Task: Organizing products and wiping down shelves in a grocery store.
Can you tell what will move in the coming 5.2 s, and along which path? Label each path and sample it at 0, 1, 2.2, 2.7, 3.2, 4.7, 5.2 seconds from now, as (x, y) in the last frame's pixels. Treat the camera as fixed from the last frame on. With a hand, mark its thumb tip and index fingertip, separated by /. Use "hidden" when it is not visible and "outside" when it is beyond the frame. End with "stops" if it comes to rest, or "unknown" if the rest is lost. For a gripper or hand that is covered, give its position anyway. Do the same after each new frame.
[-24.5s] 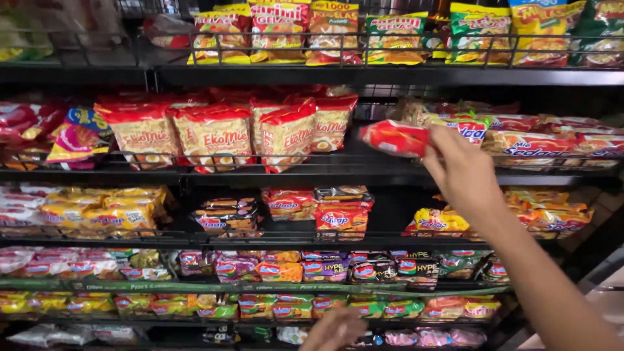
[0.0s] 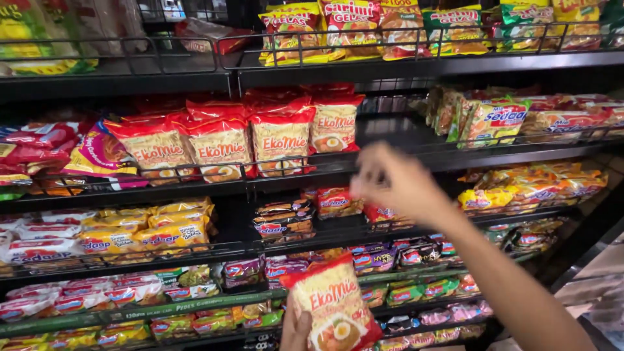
EkoMie noodle pack: hidden (306, 287) (348, 116) (343, 118) (343, 117) (343, 123) (345, 117)
right hand: (353, 198)/(364, 170) (341, 134)/(360, 103) (354, 133)/(352, 111) (353, 147)/(358, 104) (341, 140)/(356, 89) (352, 145)/(359, 120) (356, 154)/(368, 152)

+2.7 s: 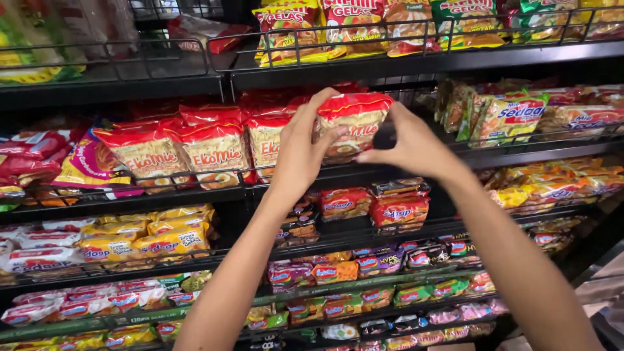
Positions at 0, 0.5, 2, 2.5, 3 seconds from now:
left hand: (344, 129)/(331, 91) (343, 134)/(331, 93) (346, 153)/(347, 94) stops
right hand: (364, 156)/(369, 108) (351, 149)/(367, 92) (362, 153)/(369, 124) (367, 162)/(380, 159) (361, 166)/(381, 158)

